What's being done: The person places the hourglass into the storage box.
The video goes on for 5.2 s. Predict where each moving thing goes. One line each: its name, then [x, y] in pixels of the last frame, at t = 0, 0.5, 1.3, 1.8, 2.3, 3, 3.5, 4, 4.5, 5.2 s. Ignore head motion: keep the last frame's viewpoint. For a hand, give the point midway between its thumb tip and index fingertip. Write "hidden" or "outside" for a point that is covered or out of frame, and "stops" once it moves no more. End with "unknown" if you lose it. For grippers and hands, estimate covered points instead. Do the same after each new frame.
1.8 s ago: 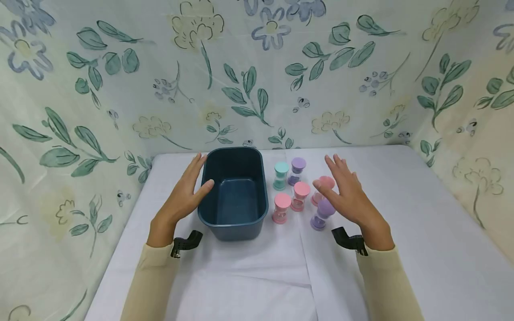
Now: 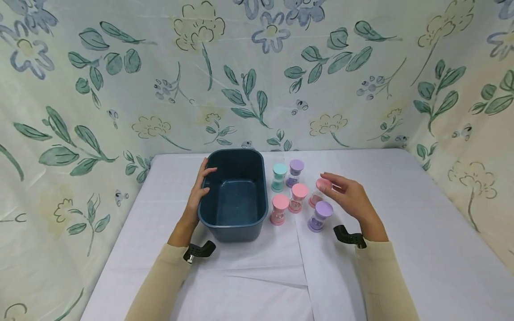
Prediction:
pink hourglass: [319, 193] [319, 193] [319, 194] [319, 194] [321, 190] [322, 181] [322, 178] [321, 175] [319, 173] [307, 173]
right hand: [325, 182] [326, 185] [326, 186] [325, 185] [328, 182] [333, 175] [333, 172] [334, 171] [331, 170] [322, 173]

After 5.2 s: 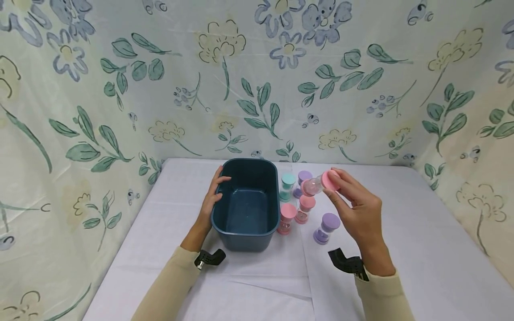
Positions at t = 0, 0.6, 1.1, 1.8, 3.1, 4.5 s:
pink hourglass: [320, 184] [307, 186] [297, 188] [283, 193] [252, 205] [235, 212]
right hand: [333, 185] [323, 189] [313, 192] [299, 197] [263, 203] [239, 207]

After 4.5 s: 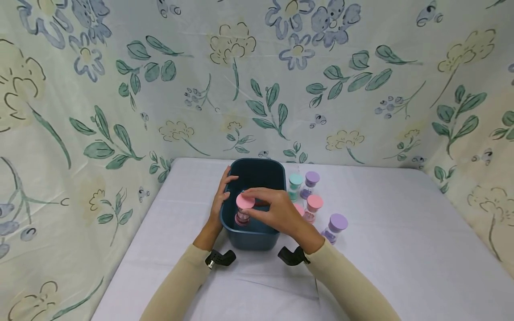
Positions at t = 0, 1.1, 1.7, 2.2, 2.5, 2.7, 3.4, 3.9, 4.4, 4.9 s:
pink hourglass: [243, 210] [244, 221] [244, 221] [242, 219] [241, 219] [242, 219] [243, 224] stops
right hand: [247, 205] [243, 217] [243, 221] [242, 219] [241, 219] [242, 219] [242, 223] [242, 221] [242, 217] [243, 212]

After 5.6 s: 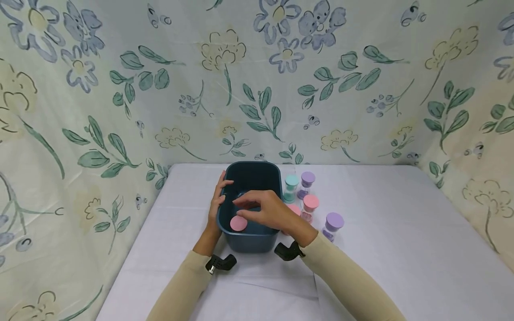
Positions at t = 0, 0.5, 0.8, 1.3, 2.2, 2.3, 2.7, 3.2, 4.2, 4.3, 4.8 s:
right hand: [240, 211] [245, 210] [252, 210] [266, 210] [284, 208] [286, 208] [293, 204] [308, 205] [324, 210] [325, 210] [331, 213]

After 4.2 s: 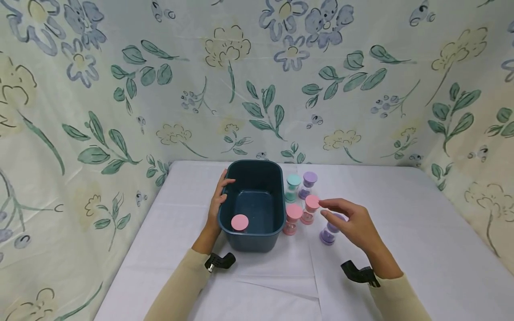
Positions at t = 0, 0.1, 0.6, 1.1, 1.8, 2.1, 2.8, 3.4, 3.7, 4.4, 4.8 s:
right hand: [326, 210] [328, 210] [334, 213] [337, 214] [340, 218] stops

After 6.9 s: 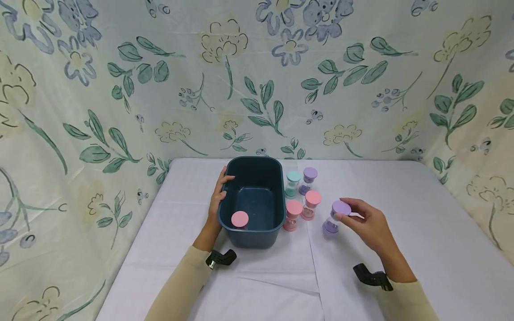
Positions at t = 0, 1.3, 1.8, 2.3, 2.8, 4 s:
purple hourglass: [336, 218] [337, 210] [336, 207] [332, 201] [327, 198] [304, 192]
right hand: [343, 209] [345, 199] [344, 197] [341, 189] [335, 185] [310, 178]

